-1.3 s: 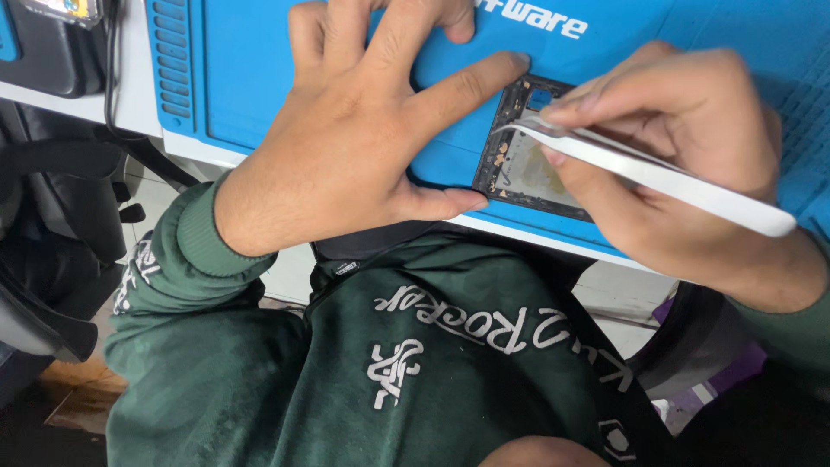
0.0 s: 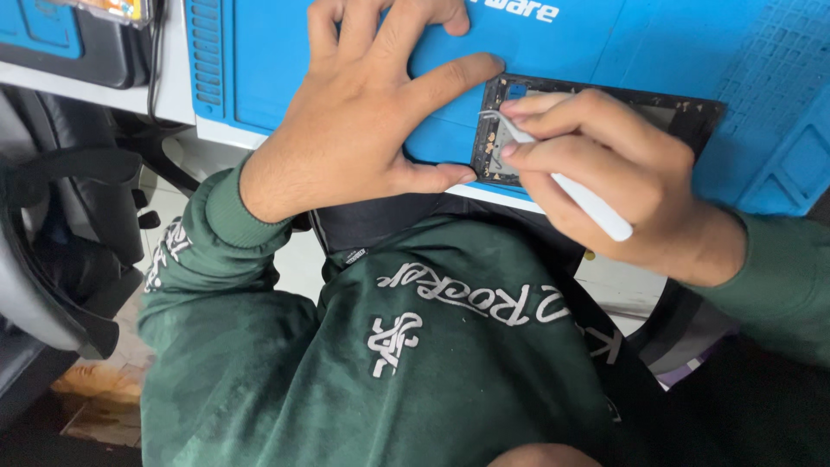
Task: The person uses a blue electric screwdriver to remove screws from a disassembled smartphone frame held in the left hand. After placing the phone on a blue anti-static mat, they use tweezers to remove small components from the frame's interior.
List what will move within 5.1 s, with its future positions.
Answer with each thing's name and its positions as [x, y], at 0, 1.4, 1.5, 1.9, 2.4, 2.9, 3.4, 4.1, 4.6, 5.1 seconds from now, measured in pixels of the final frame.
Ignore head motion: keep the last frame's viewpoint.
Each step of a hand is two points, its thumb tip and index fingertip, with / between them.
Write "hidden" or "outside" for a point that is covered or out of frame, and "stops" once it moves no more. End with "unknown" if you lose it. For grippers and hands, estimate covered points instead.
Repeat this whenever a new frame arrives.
silver curved-tip tweezers: [560, 175] [538, 192] [544, 196] [544, 184] [543, 187] [549, 189] [553, 187] [544, 202] stops
left hand: [455, 183]/[480, 79] [458, 170]/[482, 67] [459, 171]/[483, 68] [455, 168]/[484, 65] [450, 169]/[485, 66] stops
right hand: [511, 153]/[518, 153] [495, 165]/[496, 180] [501, 170]/[501, 184] [500, 153]/[501, 168] [500, 161]/[499, 176] [507, 167]/[504, 179] [503, 161]/[501, 181] [500, 197]/[501, 203] [494, 184]/[499, 197] [493, 187]/[498, 194]

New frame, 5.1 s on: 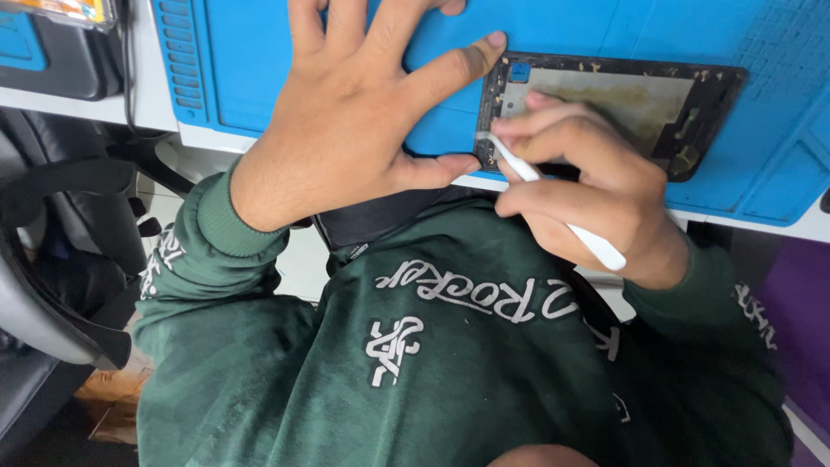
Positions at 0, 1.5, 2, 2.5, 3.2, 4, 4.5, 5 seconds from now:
silver curved-tip tweezers: [555, 198] [554, 182] [550, 185] [684, 86] [579, 123] [576, 112] [575, 108] [576, 119]
left hand: [442, 167]/[481, 56] [439, 167]/[477, 57] [441, 168]/[476, 57] [450, 168]/[477, 53] [455, 170]/[478, 56] [460, 177]/[478, 37] [455, 174]/[470, 49] [456, 171]/[475, 61]
right hand: [493, 182]/[499, 191] [497, 158]/[499, 171] [496, 150]/[496, 167] [536, 108]/[568, 84] [521, 94]/[550, 95] [515, 78]/[558, 86] [513, 77]/[551, 86] [512, 88]/[551, 95]

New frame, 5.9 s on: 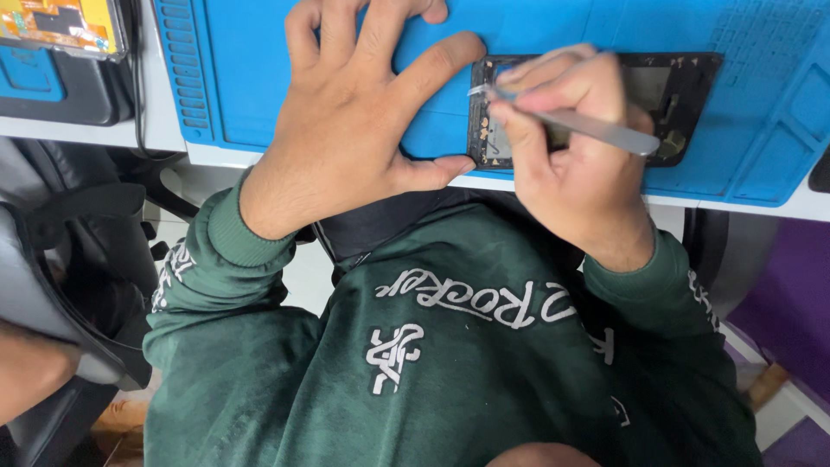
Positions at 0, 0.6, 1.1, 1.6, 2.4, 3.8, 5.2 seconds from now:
silver curved-tip tweezers: [565, 118] [566, 122] [569, 115] [564, 102] [556, 139] [582, 112] [568, 130]
right hand: [497, 95]/[539, 97] [499, 93]/[536, 97] [495, 98]/[534, 99] [499, 83]/[535, 90] [505, 122]/[520, 112] [508, 91]/[556, 86] [504, 111]/[539, 106]

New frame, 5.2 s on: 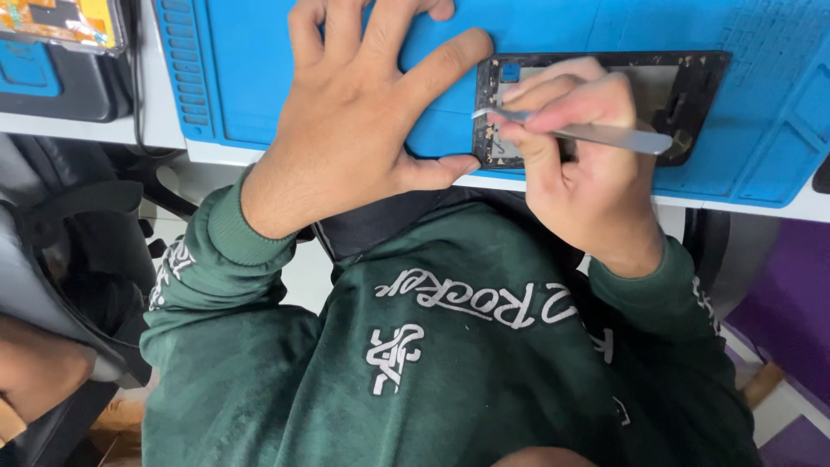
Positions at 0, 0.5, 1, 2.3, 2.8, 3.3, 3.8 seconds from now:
silver curved-tip tweezers: [572, 128] [568, 129] [569, 118] [579, 94] [579, 82] [556, 83] [565, 68]
left hand: [452, 163]/[470, 54] [456, 162]/[470, 55] [454, 159]/[469, 56] [455, 160]/[471, 56] [455, 160]/[469, 50] [459, 161]/[458, 35] [451, 162]/[444, 28]
right hand: [507, 109]/[543, 104] [501, 116]/[542, 110] [503, 102]/[539, 103] [511, 85]/[545, 82] [507, 74]/[538, 70] [498, 56]/[526, 53] [521, 46]/[538, 44]

